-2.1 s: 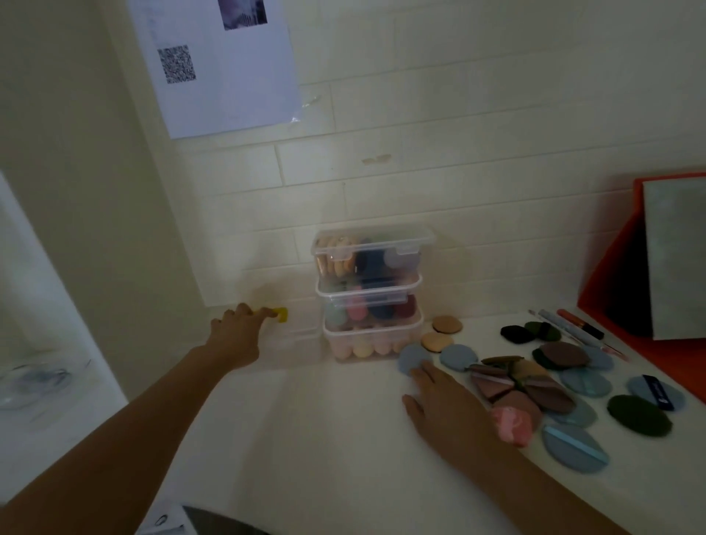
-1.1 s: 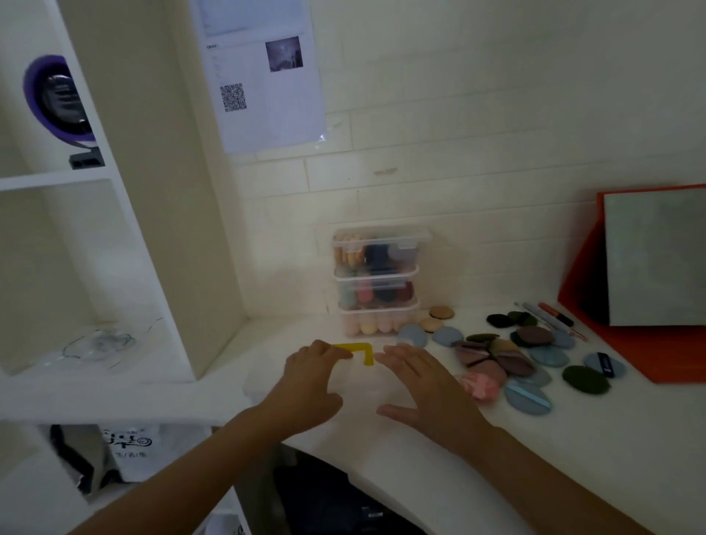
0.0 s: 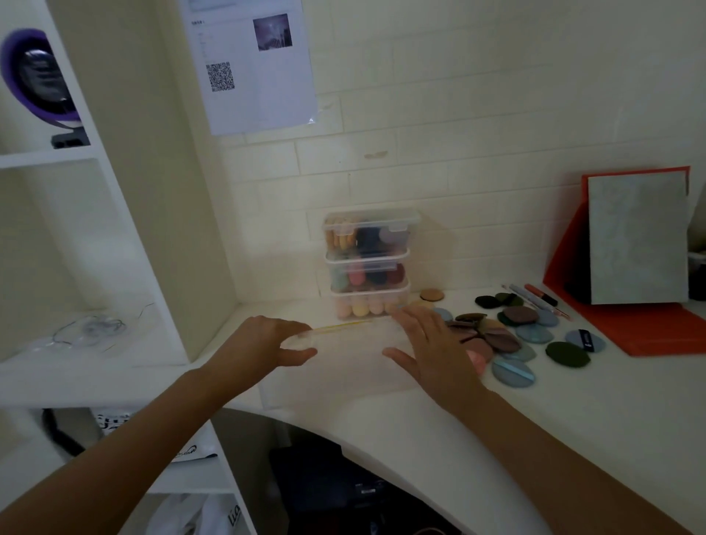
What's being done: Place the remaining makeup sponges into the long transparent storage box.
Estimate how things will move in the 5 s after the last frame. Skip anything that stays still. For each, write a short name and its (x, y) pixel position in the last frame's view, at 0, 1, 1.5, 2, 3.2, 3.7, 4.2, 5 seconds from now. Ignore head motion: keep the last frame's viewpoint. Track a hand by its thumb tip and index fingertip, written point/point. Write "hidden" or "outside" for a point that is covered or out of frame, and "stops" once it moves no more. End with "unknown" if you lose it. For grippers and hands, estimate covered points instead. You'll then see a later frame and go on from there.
long transparent storage box: (336, 362) (328, 380) (332, 373) (345, 361) (358, 360) (360, 355) (364, 355) (366, 360)
small blue round puff: (403, 314) (403, 314) (400, 318) (405, 287) (360, 390) (375, 400) stops
small blue round puff: (441, 315) (441, 315) (441, 315) hidden hidden (433, 311) (432, 314) (373, 367)
left hand: (316, 349)/(312, 324) (293, 349)/(299, 362) (305, 351)/(312, 353) (327, 338)/(334, 338) (373, 407)/(360, 392) (375, 410)/(363, 402) (376, 408)/(370, 395) (389, 402)/(373, 381)
right hand: (383, 342)/(395, 305) (401, 356)/(382, 316) (391, 327)/(406, 302) (406, 285)/(397, 273) (365, 339)/(364, 345) (435, 306)/(434, 309) (440, 303)/(433, 295) (373, 359)/(367, 351)

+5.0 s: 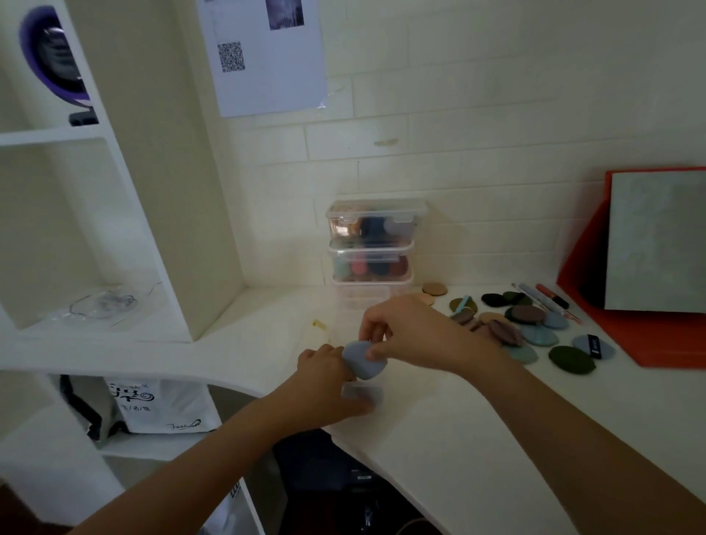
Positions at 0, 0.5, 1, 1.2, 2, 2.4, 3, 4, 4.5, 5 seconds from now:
long transparent storage box: (359, 351) (365, 350) (365, 351) (367, 349) (383, 354) (390, 358) (399, 359) (401, 358) (406, 360) (412, 361)
small blue round puff: (363, 359) (367, 366) (363, 384) (372, 384) hidden hidden hidden hidden hidden hidden
blue puff with light blue ribbon: (509, 373) (509, 373) (509, 373) (511, 373) (520, 374) (411, 350) (417, 378) (415, 396) (429, 412) (429, 412)
left hand: (377, 394)/(365, 372) (380, 389)/(367, 369) (375, 397)/(365, 367) (386, 395)/(379, 373) (414, 396)/(389, 384) (428, 404)/(401, 378) (427, 408)/(412, 381) (419, 407)/(404, 370) (424, 405)/(417, 381) (418, 385)/(417, 397)
right hand: (362, 351)/(357, 343) (355, 349)/(363, 348) (363, 373)/(359, 371) (378, 370)/(367, 374) (505, 374)/(498, 352) (419, 331)/(420, 336) (416, 362)/(415, 362) (415, 371)/(408, 360) (494, 321)/(498, 326) (513, 351)/(521, 337)

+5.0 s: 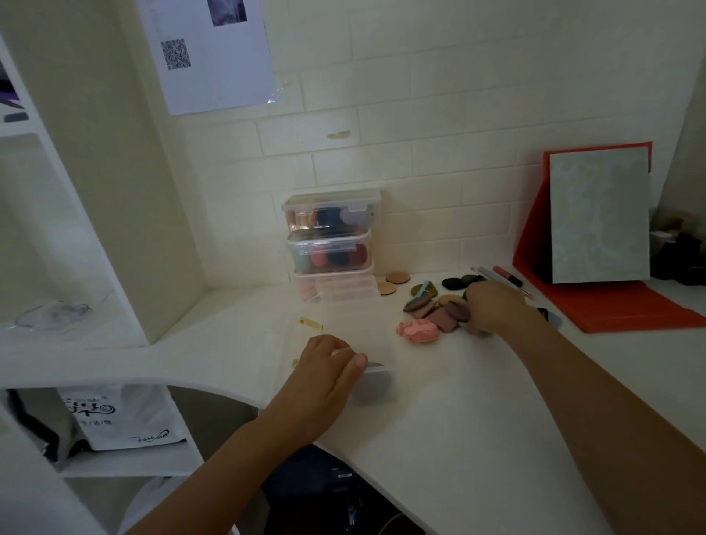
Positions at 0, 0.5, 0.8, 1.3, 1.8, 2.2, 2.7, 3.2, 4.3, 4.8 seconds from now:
long transparent storage box: (359, 338) (359, 339) (356, 339) (355, 340) (356, 340) (357, 340) (359, 340) (360, 340) (361, 339) (373, 348)
grey-blue round puff: (478, 327) (408, 304) (373, 333) (374, 341) (369, 351) (367, 357) (372, 356) (372, 366) (379, 371) hidden
teal-blue round puff: (492, 312) (492, 312) (492, 312) (492, 312) (492, 312) (492, 312) (492, 312) (492, 312) (467, 280) (380, 334)
left hand: (362, 358)/(367, 374) (364, 358)/(370, 370) (364, 358)/(371, 370) (363, 358)/(375, 363) (364, 357)/(372, 352) (369, 364)/(362, 357) (372, 367)/(366, 364) (375, 372)/(366, 345) (378, 377)/(381, 362) (385, 386)/(386, 372)
right hand: (466, 327)/(474, 314) (412, 296)/(406, 292) (374, 319)/(367, 316) (380, 327)/(366, 329) (352, 344)/(369, 341) (354, 348)/(377, 344) (362, 342)/(366, 340) (363, 348)/(370, 336) (462, 265)/(475, 272) (376, 313)/(376, 313)

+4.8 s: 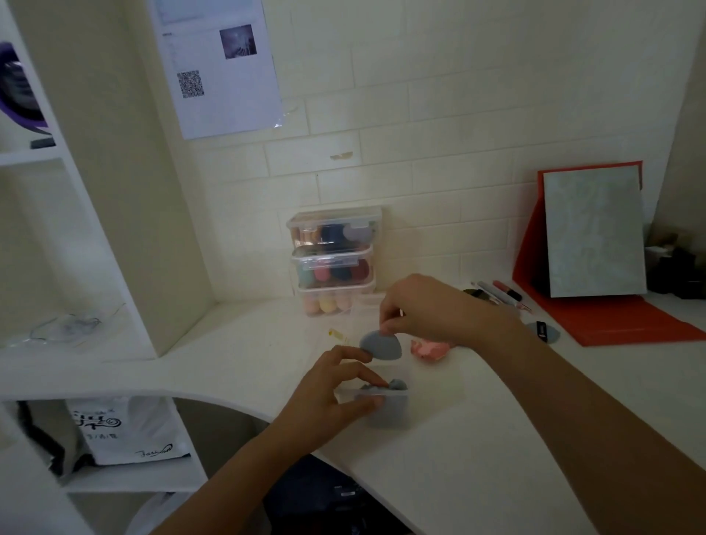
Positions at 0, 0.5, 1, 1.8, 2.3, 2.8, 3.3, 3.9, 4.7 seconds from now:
long transparent storage box: (374, 360) (382, 359) (383, 356) (383, 357) (380, 359) (383, 359) stops
teal-blue round puff: (381, 345) (389, 376) (395, 379) (395, 379) (395, 379) hidden hidden hidden hidden
lavender-blue round puff: (504, 311) (504, 311) (504, 309) (485, 301) (393, 339) (393, 357) (399, 376) hidden hidden
blue puff with navy band: (543, 331) (543, 331) (543, 331) (543, 331) (543, 331) (543, 331) (543, 331) (489, 312) (421, 289)
left hand: (385, 396)/(387, 383) (389, 359)/(390, 356) (393, 358)/(396, 371) (392, 358)/(395, 372) (386, 358)/(389, 369) (386, 360)/(391, 366) (392, 360)/(398, 368) (398, 366)/(399, 370) (394, 360)/(405, 365)
right hand: (376, 326)/(377, 325) (381, 358)/(380, 359) (507, 314)/(506, 296) (486, 305)/(488, 290) (393, 333)/(384, 325) (389, 353)/(389, 347) (397, 349)/(399, 353) (520, 325)/(527, 320) (428, 302)/(405, 282)

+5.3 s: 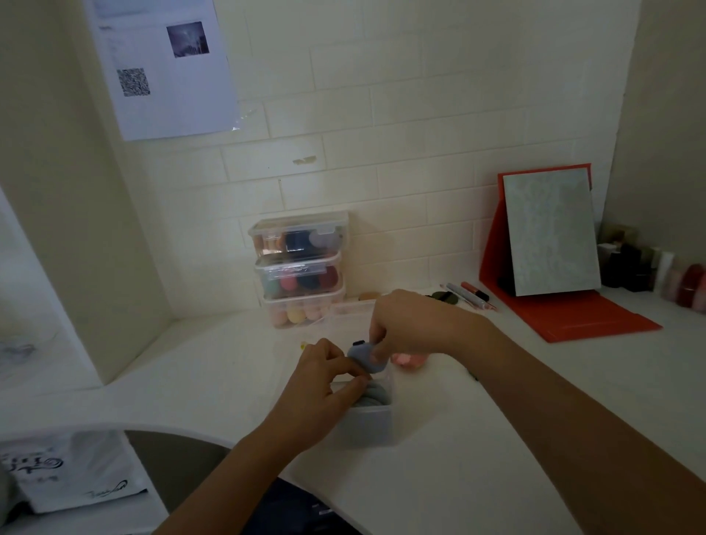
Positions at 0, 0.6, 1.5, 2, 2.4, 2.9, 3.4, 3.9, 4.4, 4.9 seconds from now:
long transparent storage box: (359, 372) (360, 371) (353, 367) (341, 357) (345, 359) stops
blue puff with navy band: (365, 355) (369, 381) (353, 362) stops
large dark green puff: (465, 343) (465, 343) (465, 343) (465, 343) (465, 343) (474, 337) (375, 295) (349, 318) (344, 347) (341, 361)
left hand: (367, 374)/(374, 376) (358, 374)/(359, 383) (347, 374)/(362, 377) (338, 363)/(340, 375) (341, 350)/(345, 369) (345, 355)/(342, 358) (358, 367)/(355, 369) (357, 370)/(358, 366) (358, 374)/(355, 362) (357, 375)/(357, 365)
right hand: (369, 350)/(376, 351) (372, 368)/(379, 367) (408, 330)/(424, 337) (447, 336)/(447, 335) (416, 353)/(422, 339) (464, 374)/(467, 356) (346, 295)/(365, 309) (351, 335)/(348, 329) (348, 347)/(348, 342) (341, 353)/(345, 358)

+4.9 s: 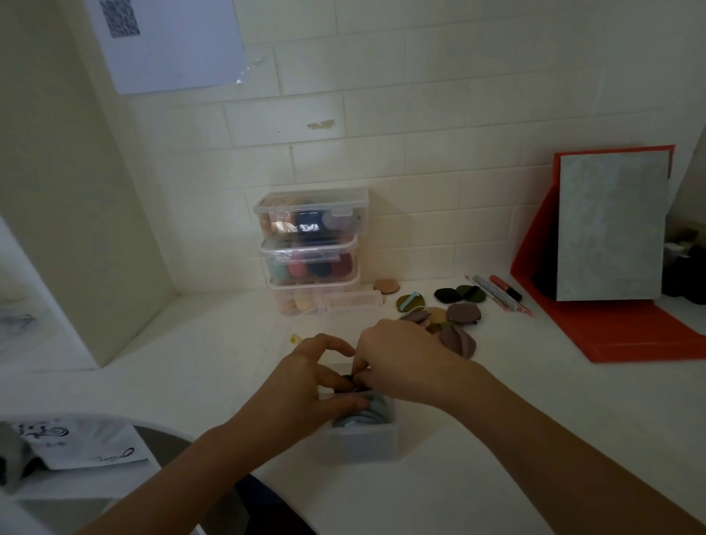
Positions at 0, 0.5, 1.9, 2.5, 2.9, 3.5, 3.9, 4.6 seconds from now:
green puff with black band: (471, 293) (471, 293) (443, 270) (357, 328) (364, 362) (373, 379) stops
small black puff: (447, 295) (447, 295) (447, 295) (447, 295) (447, 295) (447, 295) (435, 299) (412, 281)
left hand: (370, 399)/(370, 383) (368, 401)/(366, 384) (372, 346)/(373, 313) (357, 333)/(361, 315) (331, 338)/(360, 328) (366, 344)/(370, 354) stops
right hand: (352, 366)/(357, 369) (350, 370)/(371, 383) (438, 254)/(443, 249) (365, 327)/(347, 316) (358, 346)/(355, 345) (436, 271)/(433, 272) (434, 302)/(424, 300) (413, 281)/(410, 274)

